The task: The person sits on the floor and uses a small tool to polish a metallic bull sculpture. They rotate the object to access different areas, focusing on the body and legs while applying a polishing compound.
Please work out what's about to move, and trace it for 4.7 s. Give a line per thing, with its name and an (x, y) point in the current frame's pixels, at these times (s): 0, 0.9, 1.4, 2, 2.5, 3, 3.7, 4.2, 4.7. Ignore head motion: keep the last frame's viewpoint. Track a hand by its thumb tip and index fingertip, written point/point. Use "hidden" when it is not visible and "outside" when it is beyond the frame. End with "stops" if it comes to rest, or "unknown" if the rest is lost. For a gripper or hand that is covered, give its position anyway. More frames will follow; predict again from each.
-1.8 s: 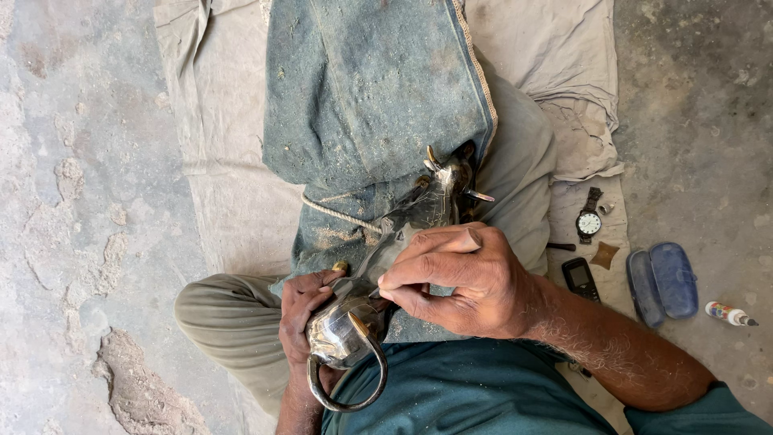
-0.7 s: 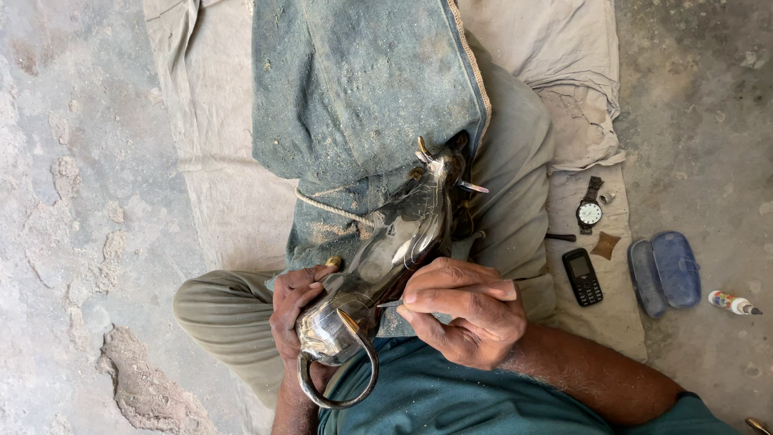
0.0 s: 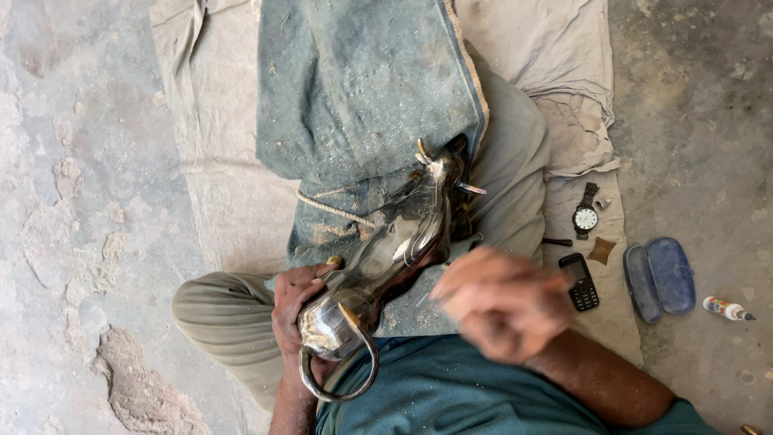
metallic bull sculpture: (393, 251) (385, 279) (398, 261) (401, 261) (393, 265) (397, 266) (399, 262) (405, 262) (406, 264)
small metal polishing tool: (435, 296) (398, 303) (379, 306) (376, 305) (382, 314) (379, 321) (374, 314) (389, 321) (392, 334)
left hand: (362, 306)/(323, 281) (417, 334)/(340, 285) (428, 347)/(350, 298) (430, 348)/(350, 299) (426, 339)/(351, 297) (432, 373)/(357, 272) (438, 363)/(364, 276) (443, 362)/(367, 269) (444, 357)/(368, 268)
right hand: (456, 282)/(461, 280) (411, 158)/(413, 148) (396, 307)/(397, 294) (392, 310)/(394, 294) (398, 316)/(400, 302) (395, 329)/(394, 310) (389, 321)/(385, 305) (406, 325)/(403, 312) (406, 337)/(402, 328)

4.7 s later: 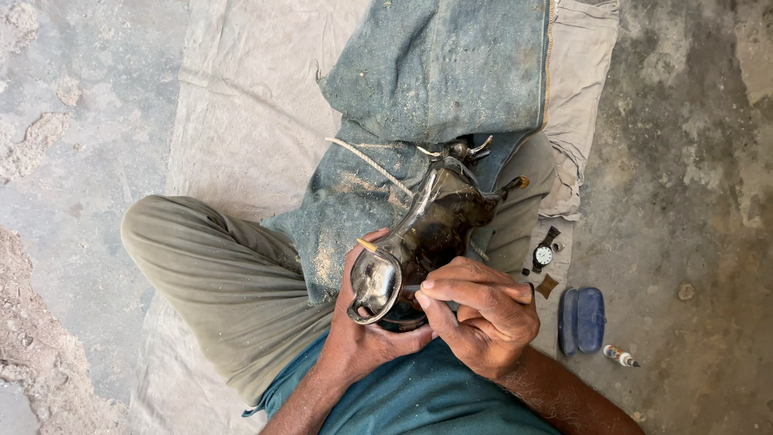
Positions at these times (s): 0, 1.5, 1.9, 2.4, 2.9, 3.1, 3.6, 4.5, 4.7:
metallic bull sculpture: (423, 236) (410, 238) (413, 241) (429, 262) (416, 251) (415, 251) (410, 252) (402, 248) (403, 248)
small metal polishing tool: (414, 288) (405, 252) (409, 253) (439, 274) (422, 264) (419, 262) (422, 281) (411, 276) (415, 289)
left hand: (437, 329)/(381, 231) (423, 344)/(365, 250) (425, 353)/(371, 255) (409, 326)/(390, 278) (423, 362)/(373, 265) (422, 361)/(372, 266) (420, 357)/(368, 264) (416, 345)/(355, 250) (419, 344)/(360, 250)
right hand: (423, 296)/(433, 281) (416, 259)/(417, 244) (421, 259)/(422, 244) (448, 275)/(459, 259) (433, 270)/(439, 254) (429, 270)/(434, 253) (432, 280)/(443, 267) (423, 285)/(430, 267) (426, 295)/(438, 280)

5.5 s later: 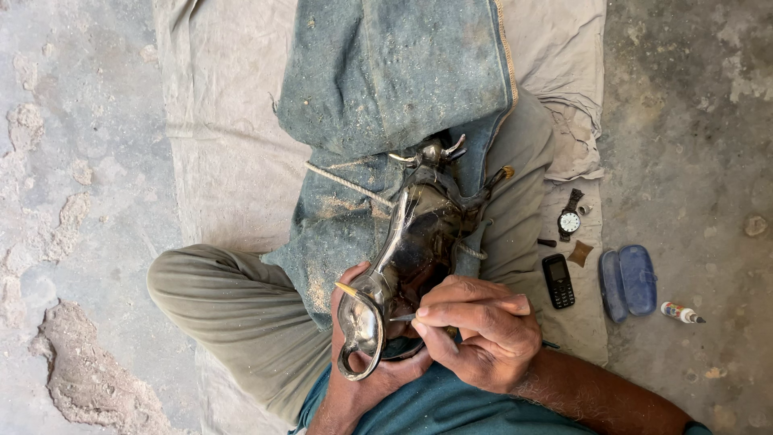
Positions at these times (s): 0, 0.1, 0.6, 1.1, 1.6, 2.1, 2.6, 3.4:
metallic bull sculpture: (405, 251) (406, 250) (410, 254) (422, 258) (419, 260) (415, 260) (382, 228) (436, 193)
small metal polishing tool: (407, 318) (407, 321) (415, 288) (424, 279) (421, 282) (430, 152) (483, 269) (466, 152)
left hand: (437, 347)/(367, 264) (435, 347)/(369, 264) (439, 354)/(372, 268) (448, 367)/(383, 281) (447, 368)/(382, 281) (436, 348)/(372, 264) (331, 218)/(323, 153) (399, 146)/(422, 91)
right hand: (420, 324)/(427, 308) (418, 328)/(425, 313) (427, 297)/(432, 285) (435, 284)/(437, 266) (442, 287)/(443, 277) (454, 134)/(454, 126) (531, 271)/(521, 258) (479, 164)/(493, 144)

